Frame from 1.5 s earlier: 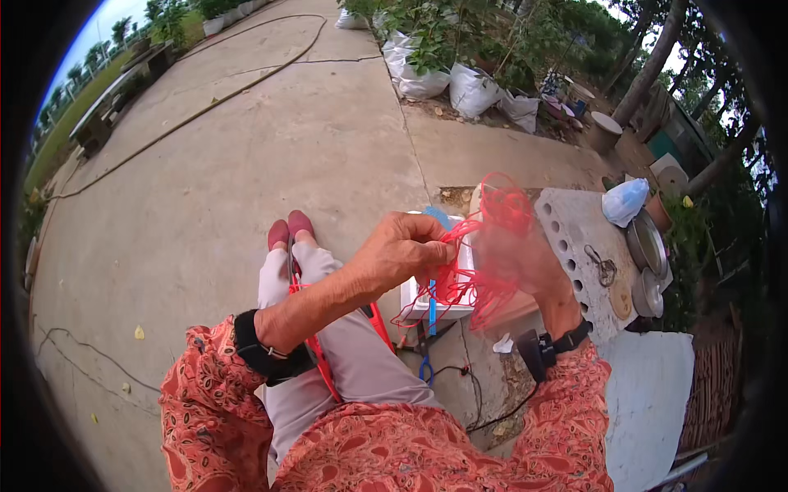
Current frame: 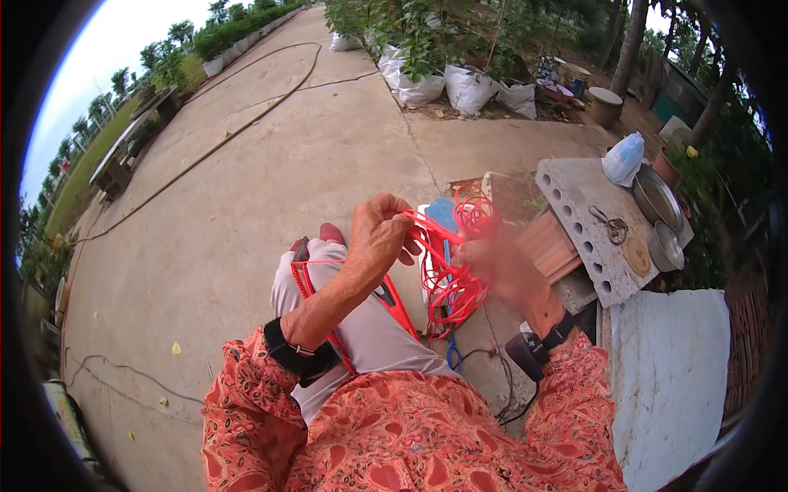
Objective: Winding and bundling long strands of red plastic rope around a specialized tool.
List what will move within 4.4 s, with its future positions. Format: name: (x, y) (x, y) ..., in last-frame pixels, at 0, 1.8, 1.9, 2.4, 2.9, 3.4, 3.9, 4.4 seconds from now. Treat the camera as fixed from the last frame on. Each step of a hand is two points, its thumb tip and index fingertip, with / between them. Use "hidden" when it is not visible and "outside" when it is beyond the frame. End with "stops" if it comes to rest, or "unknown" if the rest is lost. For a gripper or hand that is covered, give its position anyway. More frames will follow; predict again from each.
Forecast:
red plastic rope bundle: (458, 264) (455, 281) (447, 288) (429, 300) (428, 295) (427, 298) (421, 303) (422, 291)
left hand: (409, 218)/(412, 217) (403, 243)/(408, 251) (402, 240)/(407, 251) (409, 247)/(412, 265) (399, 248)/(406, 275) (397, 279)/(407, 283) (390, 299)/(400, 291) (381, 272)/(386, 277)
right hand: (459, 256)/(463, 248) (473, 271)/(456, 306) (471, 258)/(461, 290) (449, 267)/(420, 267) (448, 264)/(432, 275) (444, 272)/(433, 286) (441, 271)/(428, 286) (430, 263)/(415, 281)

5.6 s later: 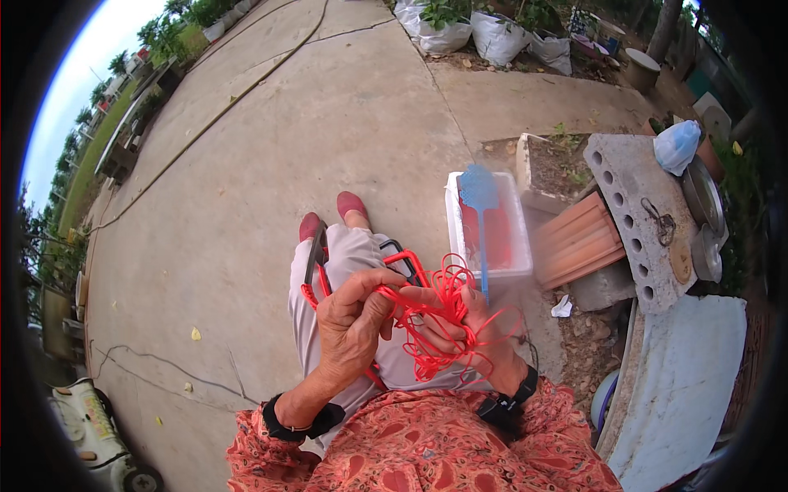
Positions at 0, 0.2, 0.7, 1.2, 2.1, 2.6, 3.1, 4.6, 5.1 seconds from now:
red plastic rope bundle: (443, 320) (436, 322) (450, 324) (457, 321) (518, 296) (510, 310) (513, 295) (541, 299) (546, 291)
left hand: (389, 289)/(400, 283) (395, 303)/(406, 295) (403, 320)/(406, 312) (389, 339)/(402, 325) (495, 263)/(500, 276) (415, 217)/(418, 238) (397, 207)/(412, 234) (422, 193)/(428, 219) (375, 182)/(379, 226)
right hand: (460, 290)/(403, 296) (432, 298)/(402, 311) (435, 303)/(425, 298) (467, 286)/(452, 294) (504, 286)/(495, 293) (535, 290)/(517, 291) (523, 271)/(504, 274) (584, 252)/(565, 259) (566, 251)/(550, 254)

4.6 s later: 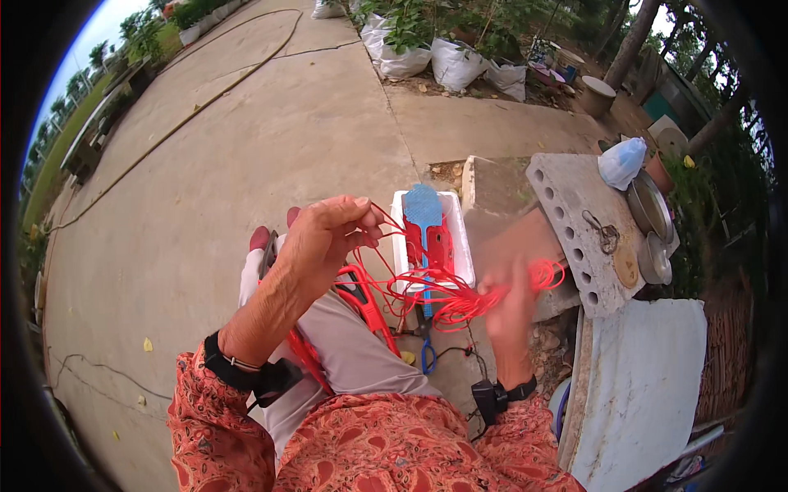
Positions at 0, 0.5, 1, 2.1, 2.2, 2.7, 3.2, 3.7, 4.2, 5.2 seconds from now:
red plastic rope bundle: (478, 298) (483, 292) (483, 299) (580, 314) (596, 321) (649, 334) (655, 337) (667, 351) (673, 340) (641, 325)
blue fly swatter: (424, 236) (424, 236) (424, 236) (424, 236) (424, 236) (467, 231) stops
left hand: (365, 199)/(369, 222) (323, 183)/(324, 223) (221, 155)/(269, 116) (417, 204)/(417, 228) (459, 233)/(453, 253) (530, 302)/(527, 307) (546, 316)/(545, 319) (354, 215)/(350, 227) (280, 230)/(281, 234) (565, 341)/(553, 355)
right hand: (521, 257)/(502, 264) (505, 260)/(490, 264) (500, 268)/(489, 272) (611, 290)/(603, 292) (629, 295)/(620, 296) (690, 304)/(681, 303) (695, 302)/(687, 301) (691, 314)/(684, 312) (691, 293)/(682, 292) (697, 241)/(683, 249)

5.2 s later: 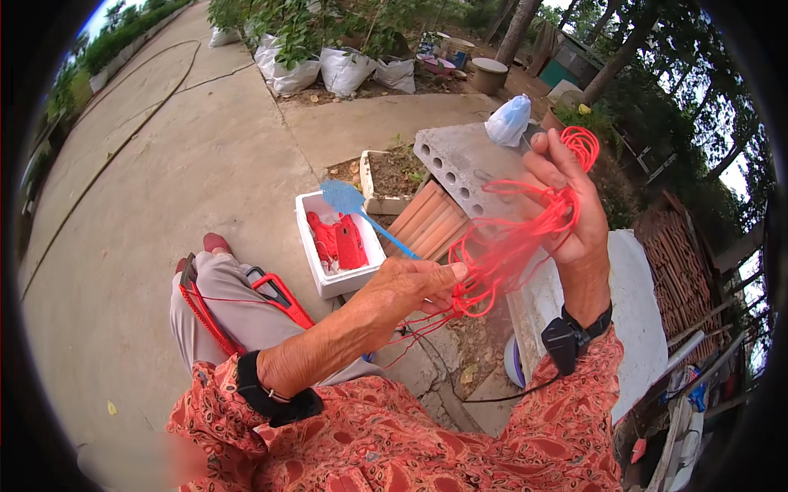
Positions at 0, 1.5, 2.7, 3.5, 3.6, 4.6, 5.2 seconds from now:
red plastic rope bundle: (532, 228) (491, 266) (563, 208) (558, 231) (555, 233) (516, 236) (485, 241)
left hand: (460, 267)/(460, 288) (276, 207)/(285, 227) (428, 309)/(434, 299) (144, 238)/(150, 255) (144, 241)/(151, 258) (307, 333)/(315, 327) (381, 287)/(383, 290)
right hand: (563, 136)/(545, 143) (536, 205)/(520, 214) (613, 134)/(594, 134) (587, 219)/(580, 218) (587, 222)/(579, 222) (552, 176)/(536, 180) (527, 158)/(507, 171)

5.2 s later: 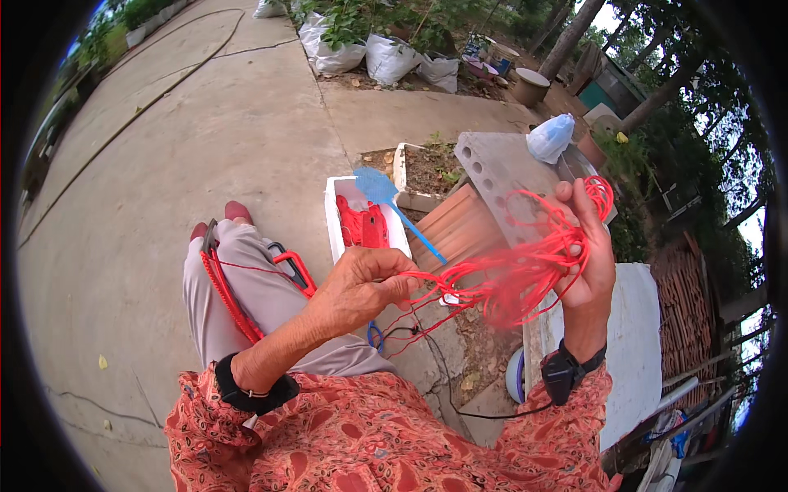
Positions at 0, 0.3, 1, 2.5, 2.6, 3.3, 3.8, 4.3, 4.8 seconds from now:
red plastic rope bundle: (536, 258) (520, 261) (342, 277) (289, 276) (287, 275) (301, 268) (294, 274) (175, 260) (183, 275)
red-framed bow saw: (227, 295) (227, 295) (227, 295) (194, 273) (194, 272) (193, 272) (188, 275) (190, 284) (190, 284)
left hand: (423, 287)/(422, 290) (444, 287)/(446, 284) (191, 287)/(198, 283) (208, 296)/(230, 305) (209, 296)/(231, 305) (214, 295)/(233, 299) (211, 294)/(231, 299) (162, 281)/(160, 266) (175, 278)/(180, 277)
right hand: (585, 183)/(567, 192) (554, 187)/(531, 197) (326, 263)/(317, 265) (275, 298)/(285, 305) (276, 298)/(286, 304) (291, 290)/(304, 298) (289, 267)/(294, 273) (200, 262)/(172, 234) (194, 281)/(176, 241)

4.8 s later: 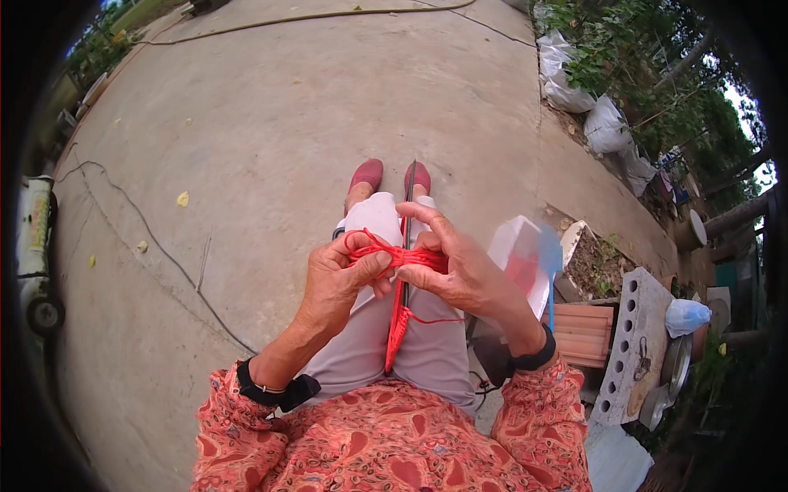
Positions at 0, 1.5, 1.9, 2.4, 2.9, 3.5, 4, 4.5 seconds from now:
red plastic rope bundle: (396, 256) (414, 284) (385, 289) (389, 281) (398, 287) (408, 282) (407, 279) (400, 269)
left hand: (388, 255)/(388, 253) (401, 318)/(405, 317) (393, 300)/(397, 287) (396, 290)/(404, 282) (398, 291)/(408, 283) (410, 284)/(415, 283) (406, 292)/(415, 295) (399, 277)/(420, 278)
right hand: (409, 274)/(406, 212) (422, 300)/(415, 289) (408, 304)/(398, 283) (426, 335)/(429, 321) (494, 359)/(494, 351) (357, 229)/(345, 217) (403, 200)/(406, 190) (410, 294)/(417, 271)

